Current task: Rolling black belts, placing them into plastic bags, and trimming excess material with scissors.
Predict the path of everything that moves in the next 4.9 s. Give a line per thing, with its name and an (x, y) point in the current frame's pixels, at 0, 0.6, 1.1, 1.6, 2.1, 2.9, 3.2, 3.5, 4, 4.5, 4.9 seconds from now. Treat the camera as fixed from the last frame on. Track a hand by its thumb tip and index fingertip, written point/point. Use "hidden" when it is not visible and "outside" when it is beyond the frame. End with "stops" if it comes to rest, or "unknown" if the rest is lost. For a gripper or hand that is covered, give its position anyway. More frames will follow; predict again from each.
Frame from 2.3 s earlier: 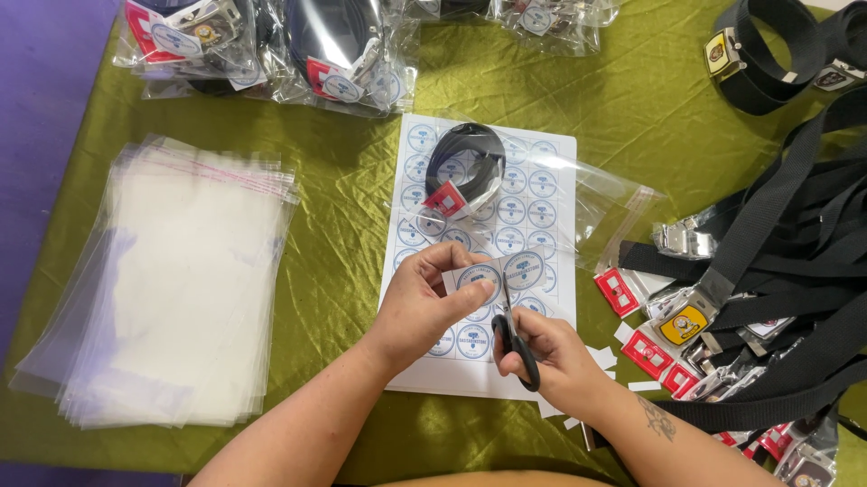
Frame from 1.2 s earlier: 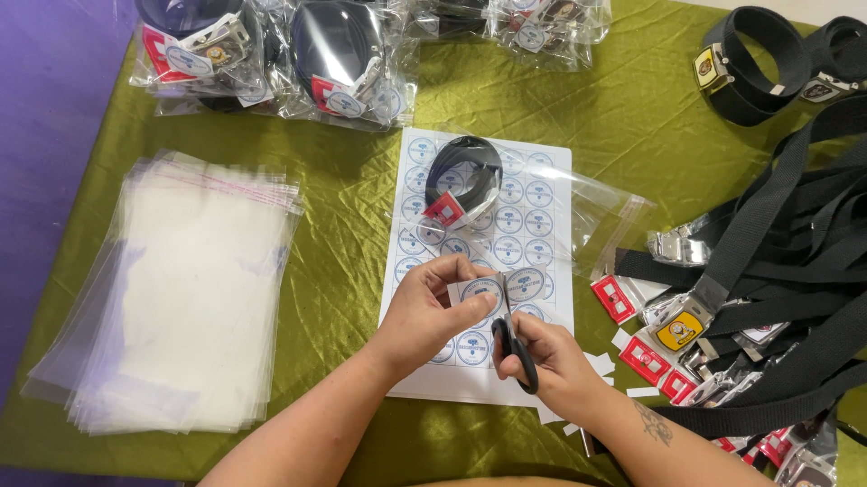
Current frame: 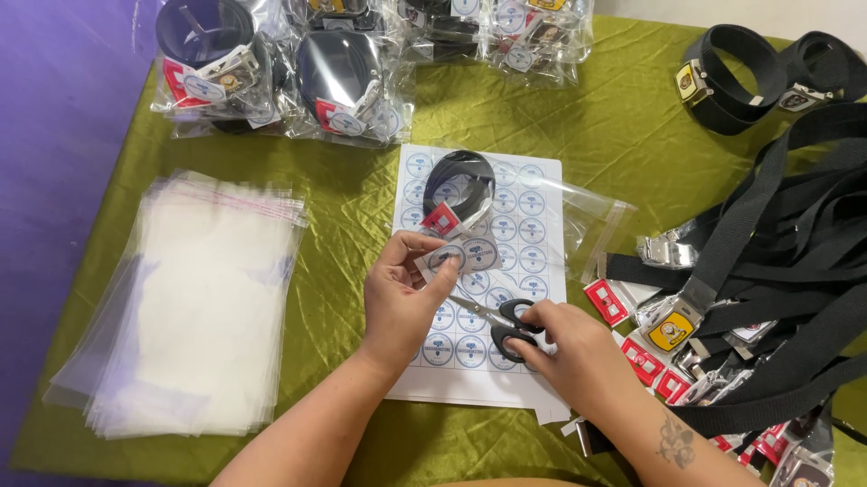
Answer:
round blue-logo label: (478, 254) (625, 271) (544, 227) (486, 209) (465, 233) (447, 238) (448, 239) hidden hidden hidden hidden
paper strip with blue logo: (442, 261) (474, 312) (468, 308) stops
rolled black belt with red tag: (458, 193) (458, 193) (458, 193) (458, 193) (458, 193) (458, 193) (458, 193) (459, 193) (458, 193) (473, 221) (474, 214)
clear plastic bag: (524, 214) (524, 214) (524, 214) (513, 213) (500, 223) (496, 229) (500, 227) (499, 228) (509, 214) (520, 191) (509, 187)
left hand: (455, 261)/(442, 253) (487, 326)/(492, 302) (433, 266)/(412, 208) (438, 262)/(414, 205) (443, 261)/(417, 207) (450, 258)/(428, 196) (452, 260)/(428, 198) (454, 260)/(429, 197) (452, 263)/(431, 203) (502, 300)/(484, 256) (446, 244)/(434, 212)
right hand: (511, 347)/(529, 327) (636, 270)/(639, 264) (556, 233)/(550, 220) (504, 211)/(494, 197) (480, 229)/(472, 213) (461, 246)/(455, 229) (466, 246)/(461, 223) (456, 250)/(455, 217) (500, 224)/(489, 199) (601, 236)/(597, 227) (541, 194)/(540, 193)

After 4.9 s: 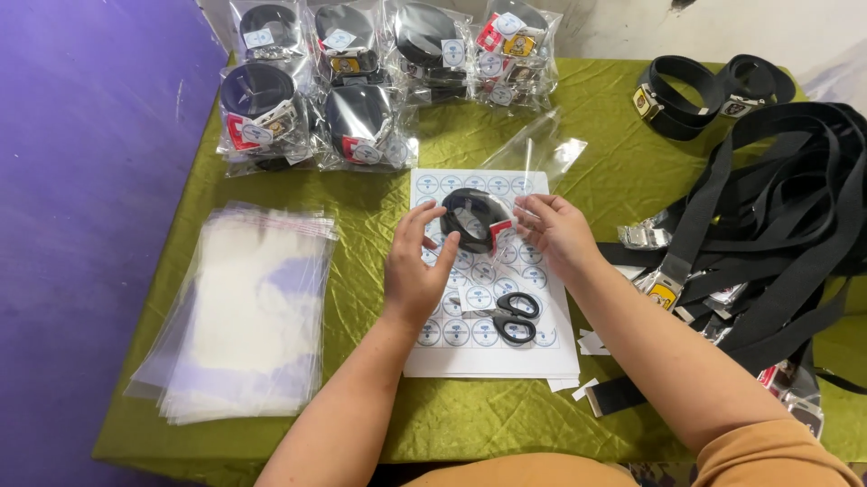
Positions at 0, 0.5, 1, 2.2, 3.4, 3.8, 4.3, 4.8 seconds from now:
rolled black belt with red tag: (475, 221) (492, 237) (498, 270) (488, 239) (487, 243) (482, 228) (478, 246) (486, 259)
clear plastic bag: (501, 189) (524, 181) (516, 216) (497, 230) (487, 239) (482, 228) (480, 246) (483, 263)
left hand: (454, 235)/(442, 211) (427, 216)/(432, 201) (465, 234)/(464, 227) (444, 225)/(443, 234) (431, 217)/(429, 222) (462, 231)/(457, 217) (459, 233)/(460, 226) (467, 247)/(471, 245)
right hand: (530, 197)/(529, 198) (561, 193)/(558, 198) (554, 217)/(548, 219) (558, 214)/(549, 217) (515, 259)/(531, 226) (514, 240)/(522, 233) (519, 234)/(510, 235) (536, 219)/(528, 216)

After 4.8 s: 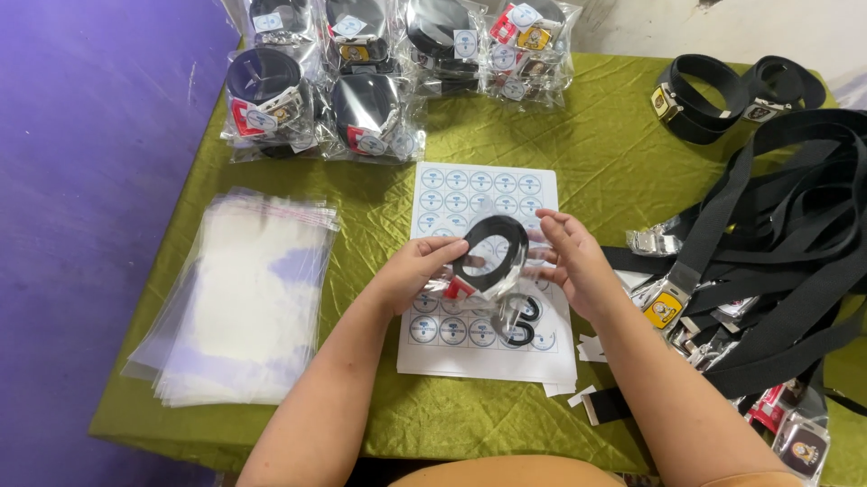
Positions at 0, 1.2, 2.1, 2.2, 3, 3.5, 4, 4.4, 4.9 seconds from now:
rolled black belt with red tag: (489, 257) (494, 150) (374, 86) (375, 86) (365, 87) stops
clear plastic bag: (486, 261) (484, 154) (371, 89) stops
left hand: (470, 244)/(475, 242) (418, 206)/(427, 201) (426, 209)/(427, 201) (426, 209)/(429, 201) (432, 209)/(434, 201) (436, 215)/(437, 205) (445, 223)/(444, 211) (457, 236)/(462, 225) (464, 243)/(470, 232)
right hand: (543, 219)/(536, 216) (538, 147)/(537, 139) (408, 72)/(424, 61) (412, 72)/(425, 62) (395, 77)/(402, 62) (467, 9)/(464, 7) (704, 188)/(688, 187) (625, 220)/(615, 218) (656, 247)/(659, 227)

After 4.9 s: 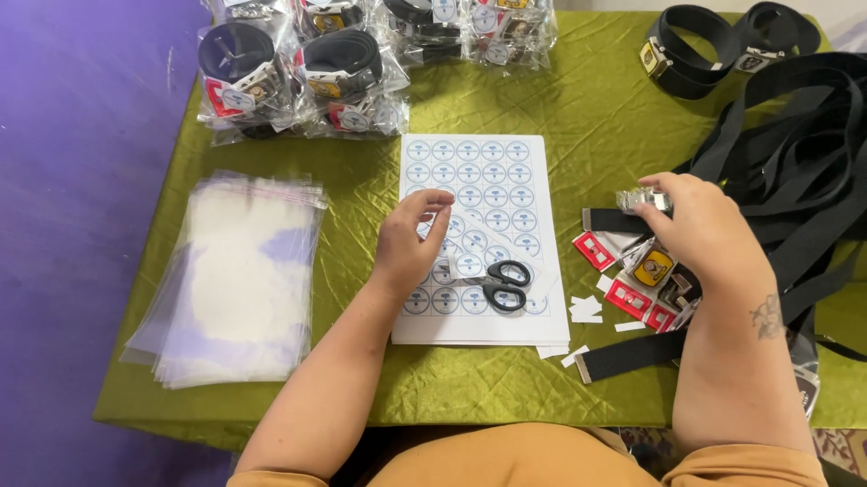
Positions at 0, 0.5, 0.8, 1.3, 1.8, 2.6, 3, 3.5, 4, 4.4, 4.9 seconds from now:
long black belt with yellow buckle: (718, 149) (718, 149) (718, 149) (707, 179) (688, 141) (664, 141) (690, 157) (655, 145) (658, 139) (641, 144) (592, 160)
left hand: (446, 212)/(453, 201) (452, 214)/(458, 206) (452, 213)/(458, 205) (452, 215)/(457, 208) (504, 254)/(499, 210) (436, 204)/(440, 195) (430, 224)/(442, 215) (500, 253)/(506, 239) (488, 240)/(490, 243) (411, 197)/(422, 210) (354, 182)/(376, 185)
right hand: (640, 206)/(643, 185) (778, 181)/(790, 151) (778, 176)/(785, 148) (693, 194)/(694, 174) (629, 180)/(644, 135) (855, 104)/outside (798, 120)/(806, 63) (698, 125)/(699, 72) (740, 104)/(741, 59) (863, 96)/outside (845, 115)/(853, 98)

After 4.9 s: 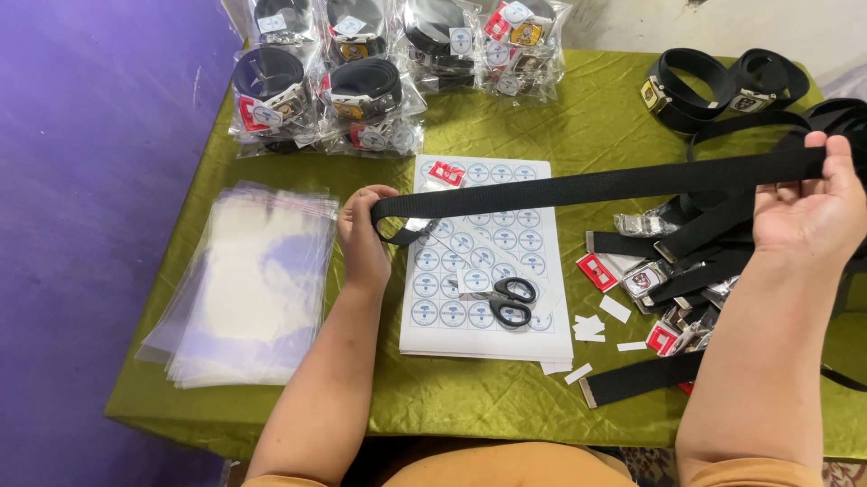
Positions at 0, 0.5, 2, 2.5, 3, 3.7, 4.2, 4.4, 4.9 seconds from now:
black-handled scissors: (494, 298) (494, 298) (542, 299) (585, 239) (573, 248) (595, 236) (519, 282) stops
long black belt with yellow buckle: (596, 187) (505, 205) (449, 227) (485, 230) (498, 257) (493, 260) (482, 262) (486, 266) (490, 265)
left hand: (372, 197)/(392, 201) (454, 218)/(454, 197) (439, 217)/(447, 184) (504, 257)/(520, 243) (510, 262)/(510, 238) (513, 270)/(509, 263) (476, 254)/(473, 255) (482, 257)/(477, 257) (486, 257)/(480, 257)
right hand: (829, 155)/(837, 141) (611, 202)/(608, 170) (565, 313)/(560, 294) (537, 256)/(549, 238) (532, 264)/(549, 252) (546, 243)/(563, 236) (499, 298)/(506, 281) (502, 301)/(508, 294) (505, 301)/(511, 302)

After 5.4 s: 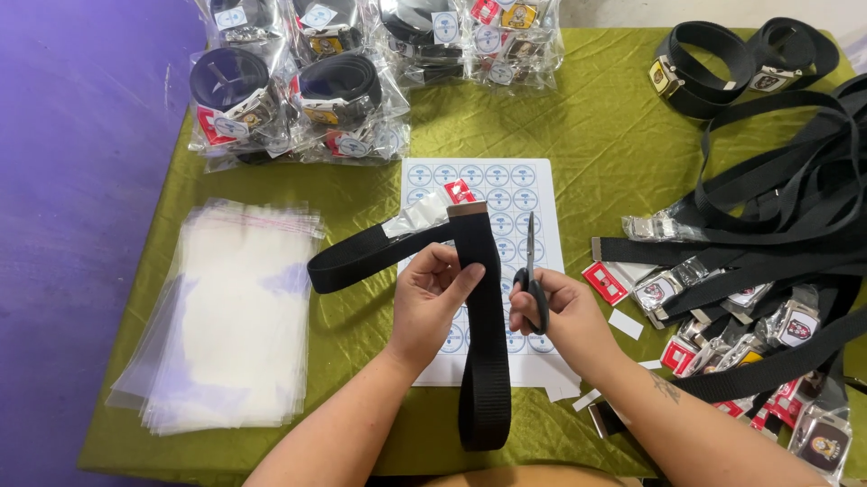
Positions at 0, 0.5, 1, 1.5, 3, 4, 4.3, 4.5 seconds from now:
black-handled scissors: (531, 275) (532, 277) (500, 311) (542, 273) (653, 231) (532, 290) (539, 318) (530, 330)
long black belt with yellow buckle: (481, 284) (481, 281) (461, 275) (483, 283) (499, 282) (413, 252) stops
left hand: (475, 271)/(468, 271) (474, 270)/(467, 268) (444, 254)/(437, 260) (478, 264)/(478, 275) (473, 304)/(501, 276) (437, 268)/(453, 296) (443, 272)/(452, 297) (457, 274)/(465, 295)
right hand: (506, 296)/(509, 299) (505, 297)/(506, 306) (490, 334)/(493, 348) (504, 312)/(507, 304) (593, 242)/(601, 243) (498, 324)/(500, 302) (510, 351)/(518, 317) (513, 370)/(518, 350)

